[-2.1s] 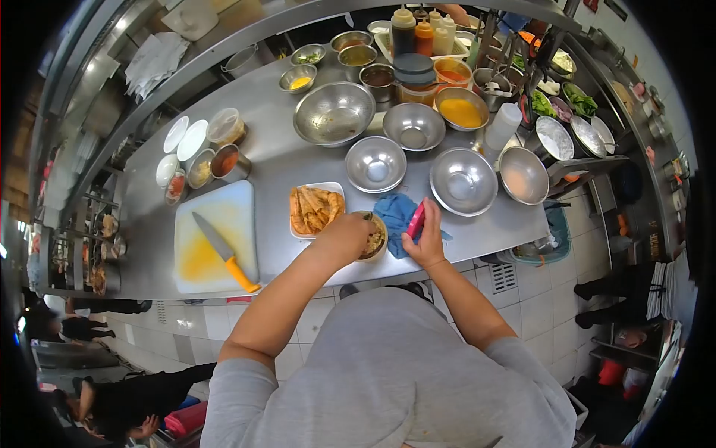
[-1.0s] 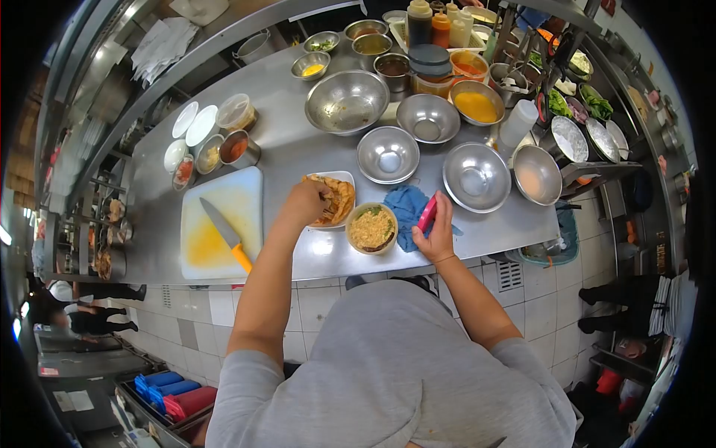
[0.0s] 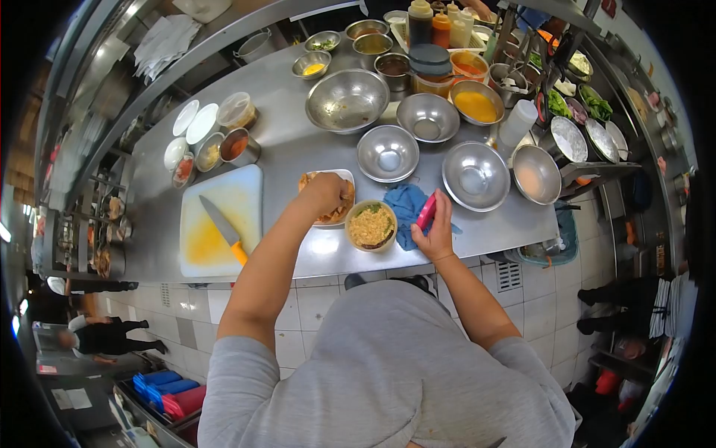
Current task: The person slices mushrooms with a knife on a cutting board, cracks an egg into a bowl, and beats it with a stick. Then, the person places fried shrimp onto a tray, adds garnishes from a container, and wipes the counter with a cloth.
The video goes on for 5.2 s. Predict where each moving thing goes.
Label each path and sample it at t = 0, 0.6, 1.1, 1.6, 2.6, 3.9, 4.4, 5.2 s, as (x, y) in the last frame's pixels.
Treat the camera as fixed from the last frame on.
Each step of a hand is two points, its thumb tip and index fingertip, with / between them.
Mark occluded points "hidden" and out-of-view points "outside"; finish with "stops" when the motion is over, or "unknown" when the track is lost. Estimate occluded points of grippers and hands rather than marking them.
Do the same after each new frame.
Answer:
pink lid: (426, 212) (426, 212) (426, 211) (427, 211) (426, 212) (426, 211) (361, 228) (358, 225)
left hand: (337, 201)/(344, 193) (364, 218)/(368, 215) (368, 227)/(369, 219) (302, 196)/(302, 194) (337, 189)/(338, 185) (351, 200)/(354, 196) (301, 176)/(303, 175) (300, 207)/(308, 211)
right hand: (410, 222)/(438, 188) (411, 223)/(437, 188) (412, 222)/(438, 187) (412, 222)/(438, 187) (411, 223)/(438, 188) (410, 223)/(438, 188) (365, 249)/(347, 203) (358, 246)/(340, 209)

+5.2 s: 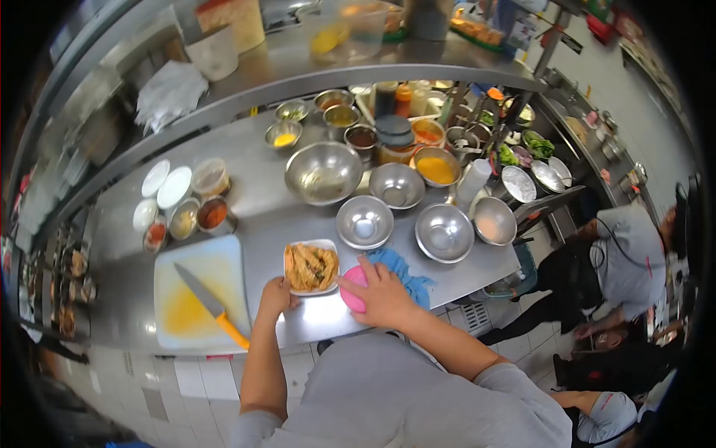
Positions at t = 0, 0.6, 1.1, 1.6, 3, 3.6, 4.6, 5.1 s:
white tray of fried shrimp: (311, 267) (311, 268) (293, 300) (277, 381) outside outside hidden hidden
pink lid: (357, 289) (464, 40) hidden hidden hidden hidden hidden hidden
clear plastic garnish container: (357, 291) (428, 47) (420, 30) stops
blue cloth: (403, 276) (403, 276) (403, 276) (317, 247) (250, 261) (271, 342) (233, 316) (212, 268)
left hand: (287, 277)/(293, 281) (296, 282)/(300, 278) (282, 322)/(285, 314) (282, 406)/(277, 394) outside outside outside outside
right hand: (358, 307)/(340, 277) (437, 54)/outside (427, 141)/(433, 126) (314, 262)/(312, 242) (249, 265)/(245, 251) (284, 335)/(266, 333) (242, 301)/(240, 285) (228, 279)/(219, 277)

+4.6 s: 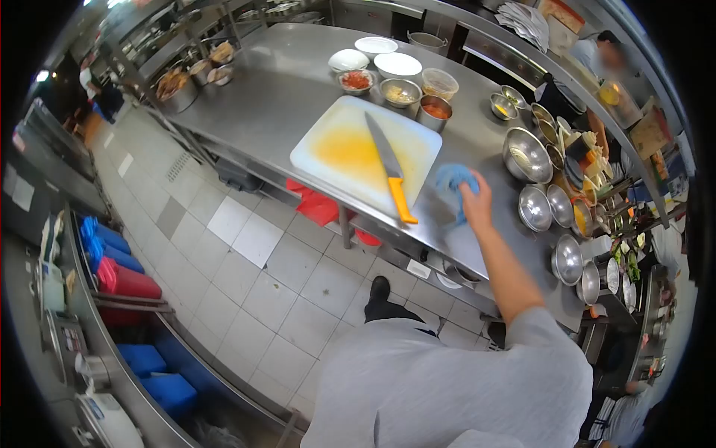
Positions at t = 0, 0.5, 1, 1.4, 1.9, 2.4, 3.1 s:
blue cloth: (455, 185) (424, 143) (444, 216) (516, 277) (502, 397) (453, 443) hidden
left hand: (244, 431)/(248, 428) (268, 349)/(271, 350) (273, 267)/(273, 273) (303, 286)/(307, 274) (413, 311)/(409, 292) (556, 251)/(553, 241) (630, 295)/(626, 300)
right hand: (462, 181)/(465, 170) (422, 161)/(416, 153) (429, 240)/(433, 218) (506, 295)/(517, 273) (514, 403)/(510, 406) (460, 437)/(456, 442) (468, 440)/(460, 444)

